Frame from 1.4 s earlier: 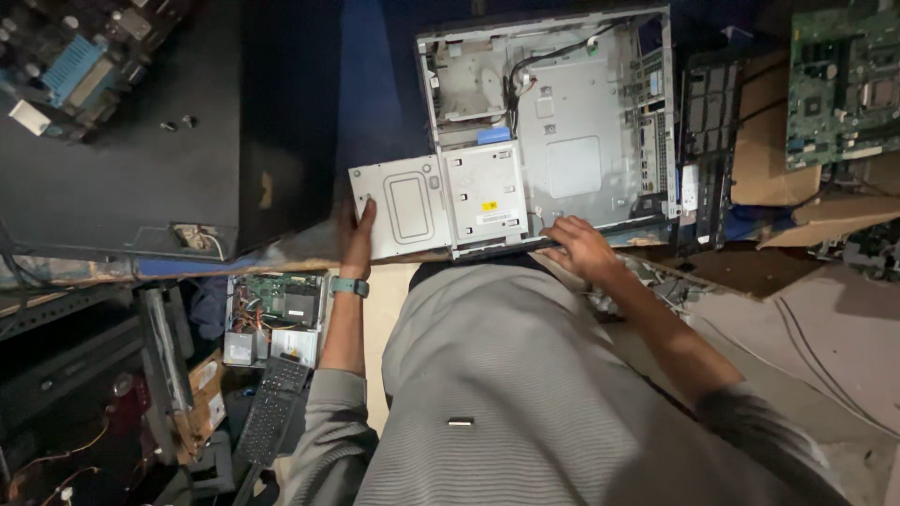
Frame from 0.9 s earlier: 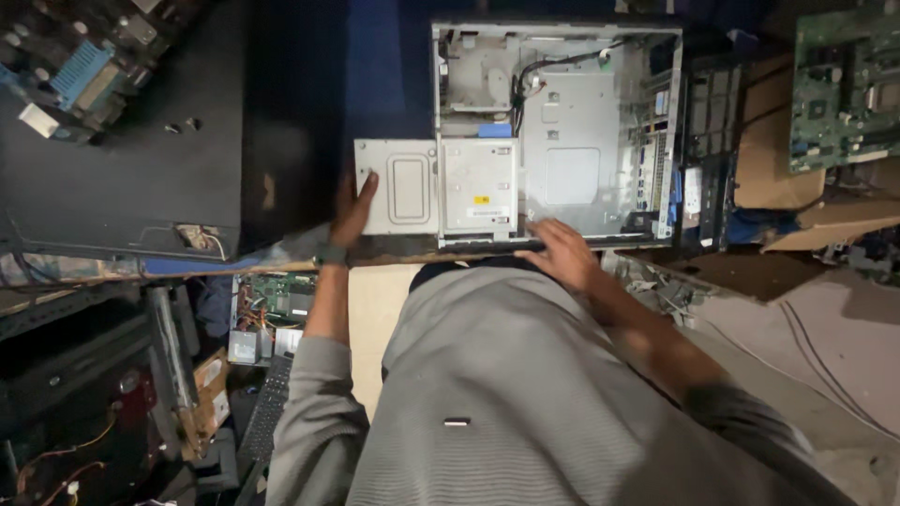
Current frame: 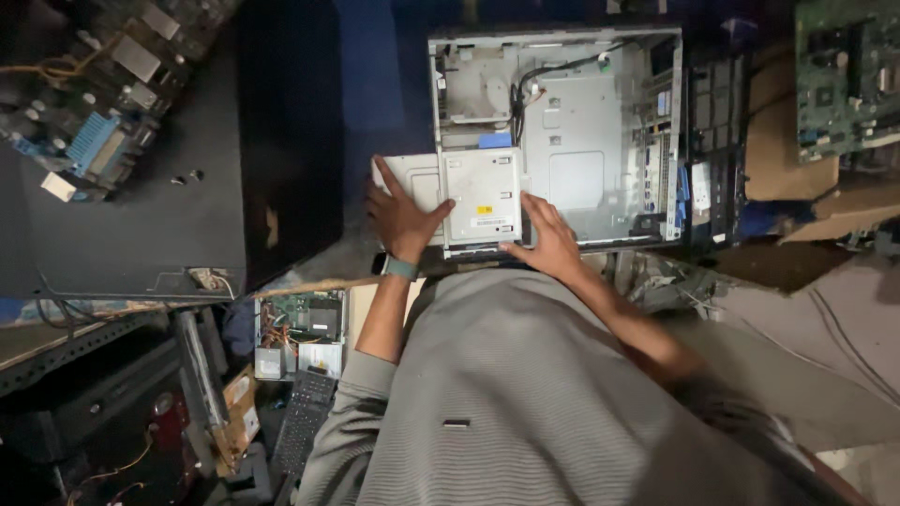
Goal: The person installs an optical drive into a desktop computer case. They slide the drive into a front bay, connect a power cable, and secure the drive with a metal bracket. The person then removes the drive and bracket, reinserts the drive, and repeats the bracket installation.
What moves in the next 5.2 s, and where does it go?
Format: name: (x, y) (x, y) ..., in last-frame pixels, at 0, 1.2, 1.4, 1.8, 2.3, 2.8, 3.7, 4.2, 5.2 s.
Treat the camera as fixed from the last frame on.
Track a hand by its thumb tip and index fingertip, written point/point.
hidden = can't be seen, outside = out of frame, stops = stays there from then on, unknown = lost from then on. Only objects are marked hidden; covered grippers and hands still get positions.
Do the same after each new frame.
silver optical drive: (422, 191) (487, 192) stops
black plastic front panel: (714, 148) (714, 148) (714, 148) (714, 148) (716, 146) (715, 147) (714, 172) (744, 175) (415, 156)
left hand: (452, 205)/(371, 157) (447, 201)/(428, 172) (447, 207)/(436, 185) (458, 208)/(443, 186) (453, 206)/(447, 180) (461, 222)/(439, 197) (462, 223)/(439, 197) (459, 223)/(437, 197) (383, 166)/(409, 164)
right hand: (504, 246)/(524, 192) (514, 225)/(546, 185) (508, 223)/(542, 184) (555, 208)/(568, 187) (684, 187)/(760, 157) (680, 180)/(757, 151) (706, 184)/(767, 170) (760, 194)/(781, 190) (461, 184)/(451, 164)

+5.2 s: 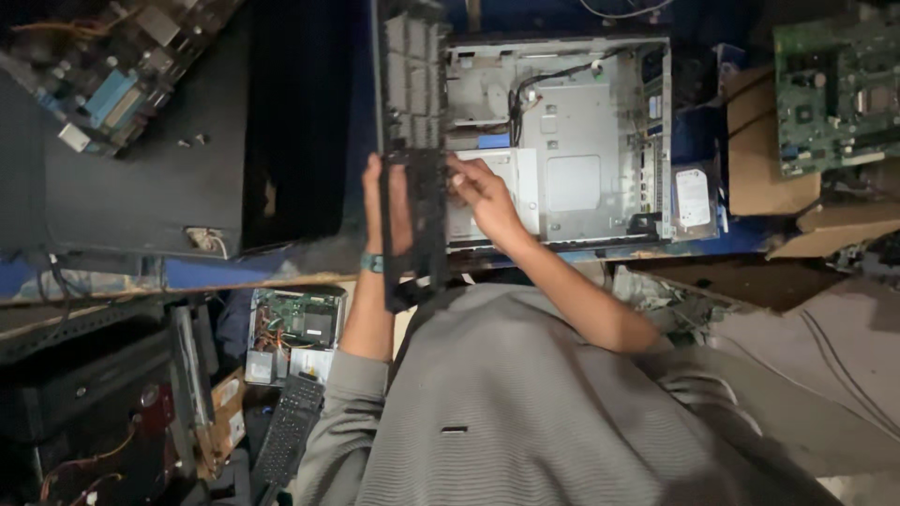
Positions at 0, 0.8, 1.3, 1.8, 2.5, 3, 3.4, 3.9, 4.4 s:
black plastic front panel: (413, 152) (376, 153) (374, 147) (372, 150) (384, 151) (406, 160) (390, 171) (400, 158) (428, 156)
left hand: (382, 156)/(407, 158) (342, 156)/(384, 139) (345, 146)/(383, 136) (336, 147)/(385, 128) (364, 149)/(394, 143) (394, 145)/(408, 138) (386, 159)/(391, 146) (402, 154)/(396, 140) (426, 151)/(413, 136)
right hand: (456, 179)/(447, 161) (523, 218)/(517, 211) (525, 215)/(519, 210) (529, 217)/(522, 212) (531, 223)/(526, 217) (472, 239)/(475, 226) (437, 147)/(453, 141) (437, 149)/(442, 145) (440, 157)/(447, 153)

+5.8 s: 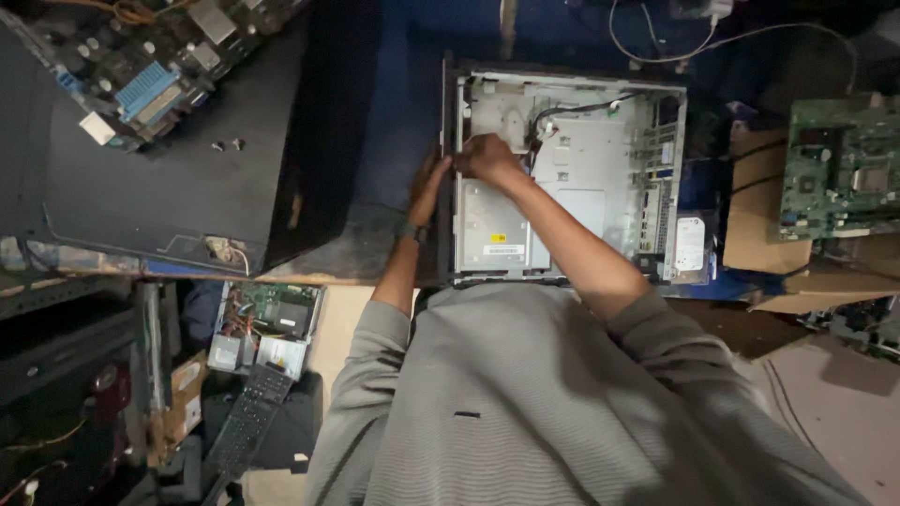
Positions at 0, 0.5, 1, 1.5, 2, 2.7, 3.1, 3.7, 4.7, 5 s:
left hand: (452, 150)/(442, 132) (453, 154)/(447, 133) (452, 154)/(440, 133) (453, 155)/(443, 137) (449, 150)/(449, 139) (448, 144)/(448, 129) (447, 146)/(448, 135) (448, 145)/(455, 142) (467, 151)/(456, 135) (476, 195)/(442, 155)
right hand: (452, 163)/(461, 162) (455, 173)/(463, 161) (453, 183)/(459, 174) (453, 167)/(462, 164) (449, 166)/(452, 163) (443, 167)/(461, 157) (442, 159)/(462, 161) (445, 162)/(470, 167) (470, 128)/(456, 129) (477, 133)/(457, 129)

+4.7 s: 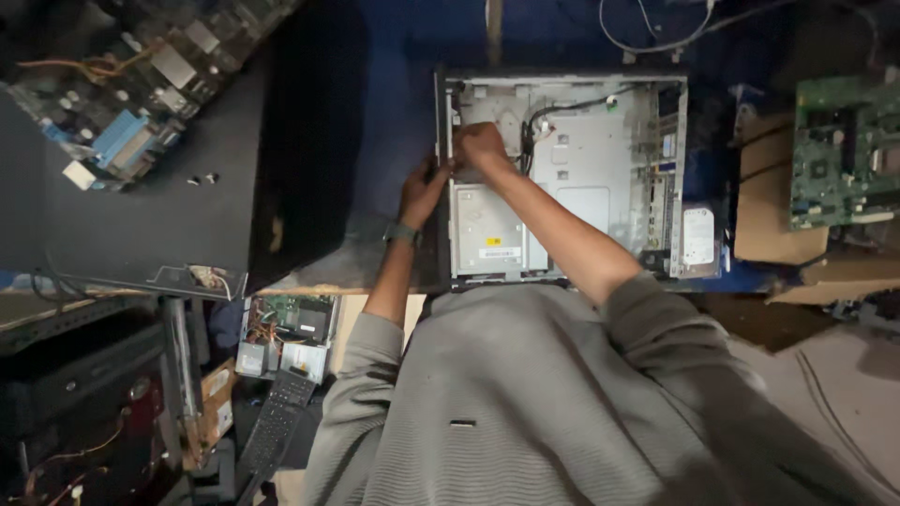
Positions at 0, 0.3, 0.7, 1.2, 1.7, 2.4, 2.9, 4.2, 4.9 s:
open desktop computer case: (565, 177) (564, 179) (560, 180) (557, 180) (536, 175) (536, 173) (534, 173) (537, 172) (554, 170)
black plastic front panel: (442, 174) (441, 174) (437, 174) (435, 174) (416, 168) (419, 169) (412, 170) (398, 174) (396, 182)
left hand: (455, 158)/(445, 143) (469, 201)/(433, 163) (465, 195)/(430, 170) (463, 190)/(428, 170) (447, 176)/(431, 165) (451, 94)/(431, 51) (432, 155)/(405, 140) (403, 164)/(386, 158) (397, 178)/(392, 181)
right hand: (455, 135)/(442, 138) (463, 140)/(444, 138) (659, 189)/(693, 174) (662, 199)/(669, 190) (641, 204)/(652, 194) (639, 194)/(651, 184) (639, 197)/(649, 186) (643, 188)/(653, 197) (642, 184)/(697, 166)

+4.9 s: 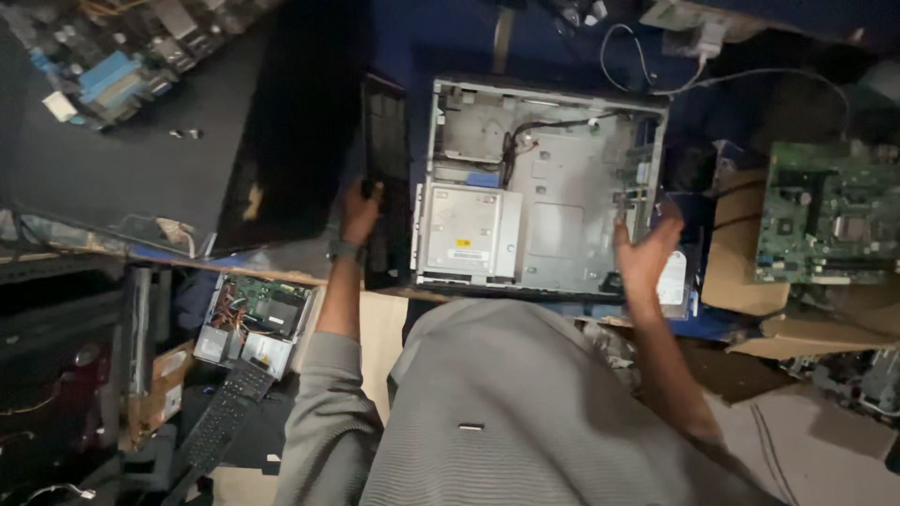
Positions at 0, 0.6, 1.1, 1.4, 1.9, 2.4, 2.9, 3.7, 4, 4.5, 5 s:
black plastic front panel: (385, 180) (389, 180) (390, 177) (394, 175) (409, 175) (411, 169) (407, 166) (399, 154) (411, 160) (421, 161) (424, 154)
left hand: (387, 176)/(382, 179) (379, 173)/(379, 164) (381, 166)/(375, 152) (383, 170)/(380, 154) (395, 179)/(394, 160) (395, 175)/(393, 156) (398, 168)/(393, 146) (388, 165)/(387, 146) (401, 166)/(400, 151) (415, 171)/(414, 154) (417, 164)/(417, 147)
right hand: (621, 216)/(674, 206) (418, 181)/(439, 172) (428, 172)/(438, 174) (427, 171)/(442, 170) (459, 173)/(464, 172) (468, 172)/(473, 172) (466, 170)/(470, 173) (467, 170)/(471, 174) (466, 170)/(469, 173) stops

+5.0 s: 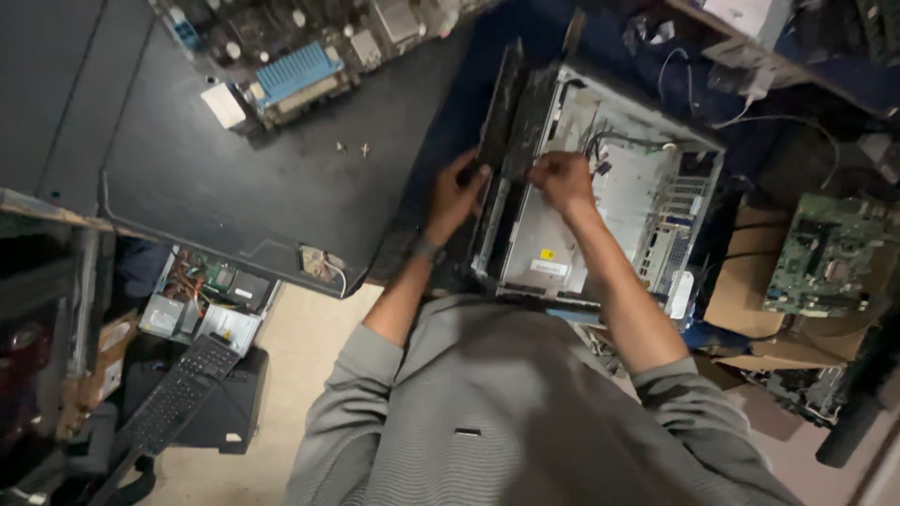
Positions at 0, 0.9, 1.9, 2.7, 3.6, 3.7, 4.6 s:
open desktop computer case: (607, 197) (602, 196) (606, 205) (591, 202) (577, 199) (577, 198) (595, 205)
black plastic front panel: (494, 159) (498, 162) (495, 172) (482, 170) (459, 163) (461, 164) (479, 174)
left hand: (488, 169)/(482, 149) (491, 175)/(485, 154) (514, 183)/(484, 143) (502, 177)/(486, 140) (468, 200)/(453, 168) (469, 202)/(453, 173) (504, 162)/(483, 133)
right hand: (535, 175)/(536, 178) (514, 167)/(519, 172) (592, 200)/(597, 185) (658, 255)/(670, 249) (646, 264)/(656, 251) (646, 261)/(656, 250) (498, 166)/(491, 150)

